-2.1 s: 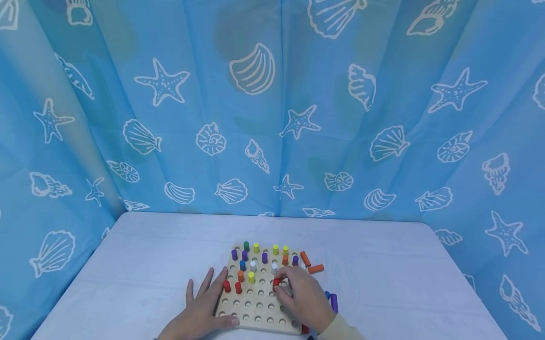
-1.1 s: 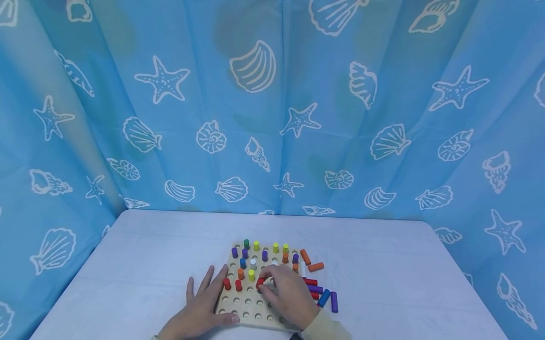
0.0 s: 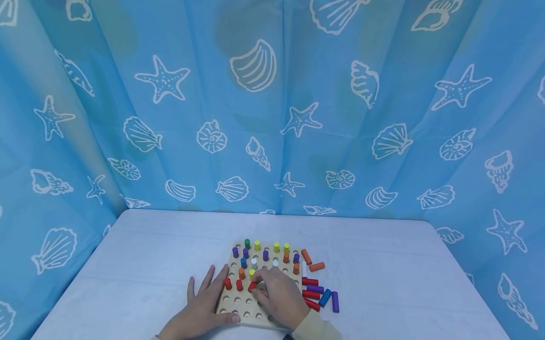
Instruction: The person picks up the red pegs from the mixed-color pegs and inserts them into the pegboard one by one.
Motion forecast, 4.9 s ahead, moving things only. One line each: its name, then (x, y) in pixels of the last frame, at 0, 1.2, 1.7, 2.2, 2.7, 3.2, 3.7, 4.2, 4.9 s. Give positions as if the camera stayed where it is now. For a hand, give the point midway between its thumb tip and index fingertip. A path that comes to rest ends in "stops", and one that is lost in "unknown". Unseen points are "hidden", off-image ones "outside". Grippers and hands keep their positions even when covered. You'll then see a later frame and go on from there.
right hand: (257, 283) (255, 283) (260, 280) (272, 278) (285, 275) (294, 274) (300, 270) (305, 270) (307, 272)

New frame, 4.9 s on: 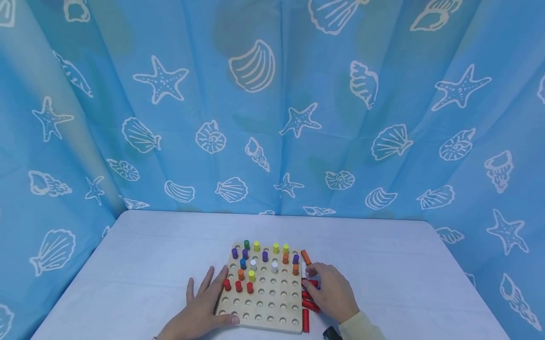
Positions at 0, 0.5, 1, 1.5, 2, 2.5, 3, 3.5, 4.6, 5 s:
red wooden peg: (311, 282) (310, 282) (310, 283) (309, 284) (309, 283) (309, 279) (308, 277) (305, 276) (292, 278) (286, 281)
right hand: (307, 273) (307, 276) (308, 280) (308, 281) (309, 279) (308, 273) (306, 270) (304, 269) (292, 274) (287, 275)

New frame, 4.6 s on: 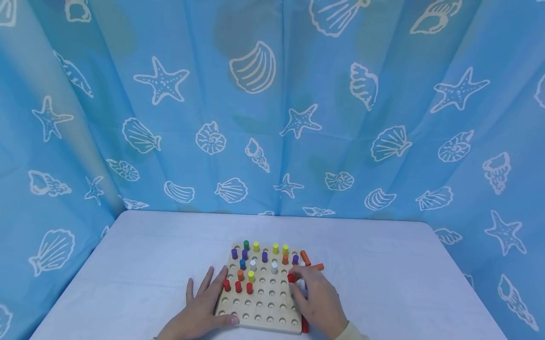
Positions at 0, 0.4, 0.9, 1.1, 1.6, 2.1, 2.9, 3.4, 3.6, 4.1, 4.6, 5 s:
red wooden peg: (292, 278) (286, 280) (281, 279) (279, 279) (272, 281) (268, 283) (264, 287) stops
right hand: (292, 274) (287, 275) (281, 275) (279, 274) (273, 278) (269, 280) (267, 283) stops

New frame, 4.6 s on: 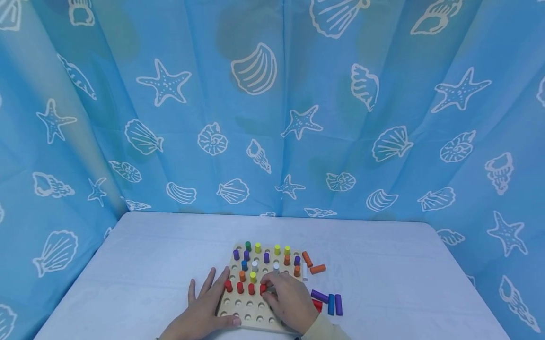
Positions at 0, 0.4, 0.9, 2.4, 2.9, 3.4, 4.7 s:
right hand: (266, 286) (267, 286) (273, 281) (304, 279) (308, 287) (311, 292) (311, 296)

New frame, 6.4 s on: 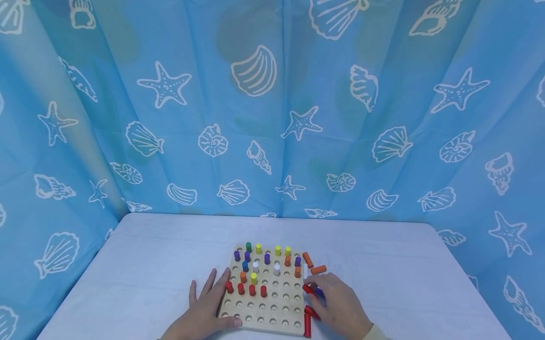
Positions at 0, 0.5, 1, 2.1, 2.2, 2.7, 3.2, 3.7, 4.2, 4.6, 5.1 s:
red wooden peg: (308, 289) (303, 287) (295, 284) (282, 286) (282, 286) (279, 286) (278, 290) stops
right hand: (307, 287) (301, 283) (296, 281) (284, 282) (283, 282) (279, 282) (279, 285) stops

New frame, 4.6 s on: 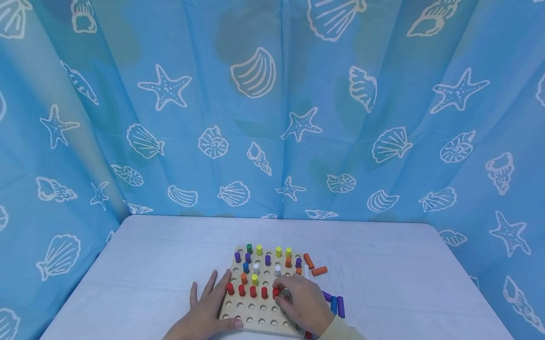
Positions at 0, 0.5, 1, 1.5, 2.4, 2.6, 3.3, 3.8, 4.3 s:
right hand: (277, 290) (277, 290) (284, 288) (293, 288) (308, 295) (310, 297) (312, 303) stops

